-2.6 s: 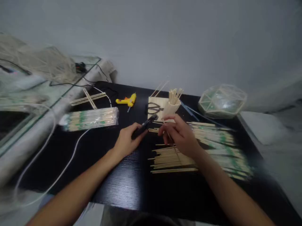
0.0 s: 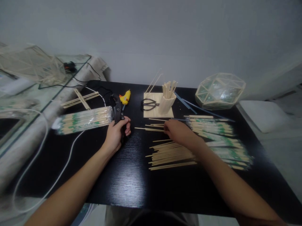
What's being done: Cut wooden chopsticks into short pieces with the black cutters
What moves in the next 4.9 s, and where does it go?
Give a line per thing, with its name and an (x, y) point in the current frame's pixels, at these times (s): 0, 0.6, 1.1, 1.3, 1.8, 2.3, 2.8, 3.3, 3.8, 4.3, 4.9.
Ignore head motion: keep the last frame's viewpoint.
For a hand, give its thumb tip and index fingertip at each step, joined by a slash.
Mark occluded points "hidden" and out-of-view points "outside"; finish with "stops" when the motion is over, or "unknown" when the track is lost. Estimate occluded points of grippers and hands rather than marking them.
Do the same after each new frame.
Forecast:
black cutters: (118, 115) (118, 113) (121, 115) (127, 116) (127, 115) (110, 110) (131, 121) (136, 124) (140, 127) (142, 130) (139, 124)
wooden chopstick: (153, 130) (154, 128) (145, 113) (143, 124) (141, 135) (125, 132) (135, 146) (137, 148) (142, 152) (147, 144) (143, 139)
wooden chopstick: hidden hidden (150, 125) (146, 132) (144, 141) (148, 132) (147, 155) (145, 153) (143, 154) (147, 145) (144, 140)
left hand: (130, 119)/(129, 120) (131, 119)/(130, 120) (134, 121)/(133, 122) (138, 124)/(137, 124) (139, 125)/(134, 133) (128, 116)/(125, 119) (144, 131)/(141, 136) (146, 133)/(143, 139) (150, 136)/(144, 141) (150, 140)/(146, 145) (147, 138)/(141, 143)
right hand: (166, 130)/(166, 132) (167, 131)/(165, 133) (150, 133)/(152, 131) (145, 138)/(148, 127) (141, 144)/(140, 140) (149, 136)/(145, 132) (145, 134)/(146, 122) (146, 131)/(147, 124) (146, 131)/(147, 126) (156, 121)/(158, 118) (153, 130)/(147, 125)

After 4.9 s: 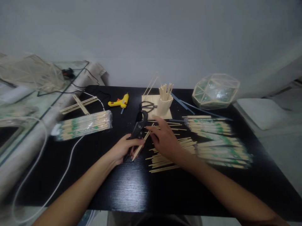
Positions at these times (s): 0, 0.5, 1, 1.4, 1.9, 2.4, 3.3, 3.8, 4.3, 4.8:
black cutters: (138, 127) (125, 123) (135, 121) (137, 116) (144, 119) (144, 117) (136, 124) stops
wooden chopstick: (143, 142) (152, 127) (149, 130) (149, 129) (151, 131) (151, 132) (150, 137) stops
wooden chopstick: (143, 143) (152, 127) (150, 129) (150, 128) (152, 129) (152, 131) (149, 132) stops
left hand: (146, 140)/(141, 147) (137, 127)/(137, 131) (147, 128)/(145, 123) (151, 123)/(148, 121) (155, 128)/(152, 125) (154, 127)/(151, 125) (120, 131)/(129, 116) (120, 132)/(129, 119) (117, 131)/(126, 124) (114, 130)/(123, 123)
right hand: (152, 132)/(146, 127) (148, 131)/(145, 131) (147, 133)/(149, 140) (147, 133)/(147, 139) (153, 130)/(148, 134) (151, 130)/(150, 136) (147, 131)/(145, 134) (147, 131)/(145, 134) (146, 132)/(146, 135) (145, 132)/(147, 137)

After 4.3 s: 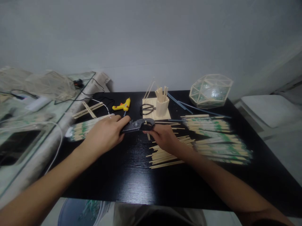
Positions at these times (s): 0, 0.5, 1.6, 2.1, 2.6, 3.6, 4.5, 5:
black cutters: (136, 126) (135, 125) (137, 119) (144, 128) (144, 128) (144, 130) stops
wooden chopstick: (148, 135) (148, 135) (161, 131) hidden hidden hidden hidden hidden
wooden chopstick: (148, 131) (147, 130) (166, 129) (163, 133) (156, 128) (154, 128) (154, 131) (162, 139)
left hand: (119, 130)/(127, 124) (117, 130)/(125, 123) (142, 123)/(143, 127) (144, 131)/(141, 136) (145, 132)/(142, 133) (144, 134)/(143, 132) (143, 135)/(139, 138) (144, 135)/(141, 138)
right hand: (145, 131)/(146, 134) (144, 131)/(147, 135) (156, 129)/(156, 132) (151, 123)/(153, 131) (152, 125)/(151, 126) (151, 127)/(157, 136) (148, 128)/(150, 136) (152, 124)/(148, 123)

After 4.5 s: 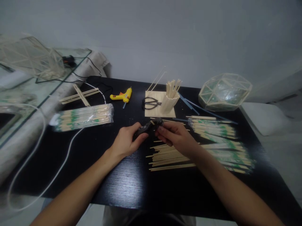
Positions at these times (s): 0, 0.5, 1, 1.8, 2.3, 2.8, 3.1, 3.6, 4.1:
black cutters: (145, 129) (147, 129) (148, 140) (149, 137) (148, 139) (147, 138) (149, 136) (145, 130) (145, 126)
wooden chopstick: (161, 132) (168, 141) (173, 154) (169, 157) (164, 156) (167, 160) (171, 158) (163, 134) (163, 127)
left hand: (146, 133)/(140, 136) (146, 134)/(142, 136) (154, 147)/(150, 139) (142, 139)/(147, 130) (137, 140)/(149, 125) (140, 139)/(149, 127) (140, 137)/(145, 132) (143, 134)/(138, 139) (144, 131)/(140, 134)
right hand: (156, 128)/(155, 137) (163, 125)/(154, 121) (155, 136)/(163, 142) (151, 145)/(161, 144) (146, 150)/(154, 150) (144, 148)/(156, 147) (165, 120)/(149, 133) (168, 113)/(154, 124) (156, 126)/(157, 125)

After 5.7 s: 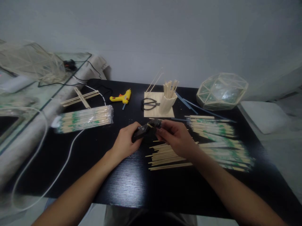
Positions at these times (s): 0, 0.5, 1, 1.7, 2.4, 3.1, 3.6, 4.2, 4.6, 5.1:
black cutters: (144, 130) (143, 130) (143, 130) (144, 129) (144, 128) (144, 126) (142, 124) (144, 125) stops
left hand: (141, 134)/(142, 134) (139, 135)/(139, 137) (141, 134)/(137, 138) (141, 133)/(141, 132) (138, 132)/(139, 131) (135, 131)/(134, 130) (134, 129)/(133, 125) (136, 131)/(135, 127) stops
right hand: (154, 128)/(159, 138) (154, 129)/(158, 137) (152, 128)/(157, 136) (152, 127)/(155, 136) (153, 126)/(157, 137) (153, 124)/(157, 135) (153, 125)/(155, 131) (154, 129)/(152, 124) (153, 129)/(152, 127) (153, 130)/(153, 129)

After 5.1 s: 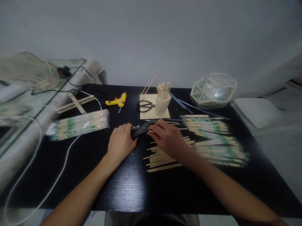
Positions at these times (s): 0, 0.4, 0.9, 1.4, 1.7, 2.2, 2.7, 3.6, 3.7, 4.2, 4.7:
black cutters: (141, 129) (141, 129) (141, 129) (138, 127) (134, 124) (134, 125) (130, 124) (132, 124) (132, 124) (134, 126) (136, 126)
wooden chopstick: (159, 132) (160, 131) (224, 97) (200, 102) (183, 105) (164, 141) (161, 139) (161, 130) stops
left hand: (134, 134)/(132, 131) (134, 135)/(132, 132) (135, 135)/(134, 132) (135, 132)/(134, 131) (135, 129)/(132, 131) (139, 129)/(136, 133) (137, 129)/(135, 132) (137, 129)/(135, 133) (138, 129)/(135, 133) stops
right hand: (149, 132)/(149, 131) (149, 132)/(149, 132) (211, 95)/(212, 99) (224, 89)/(220, 83) (186, 106)/(178, 99) (157, 119)/(153, 113) (153, 122)/(155, 116) (150, 134)/(147, 135) (152, 133)/(150, 135) (153, 140)/(152, 139) (155, 136)/(152, 138)

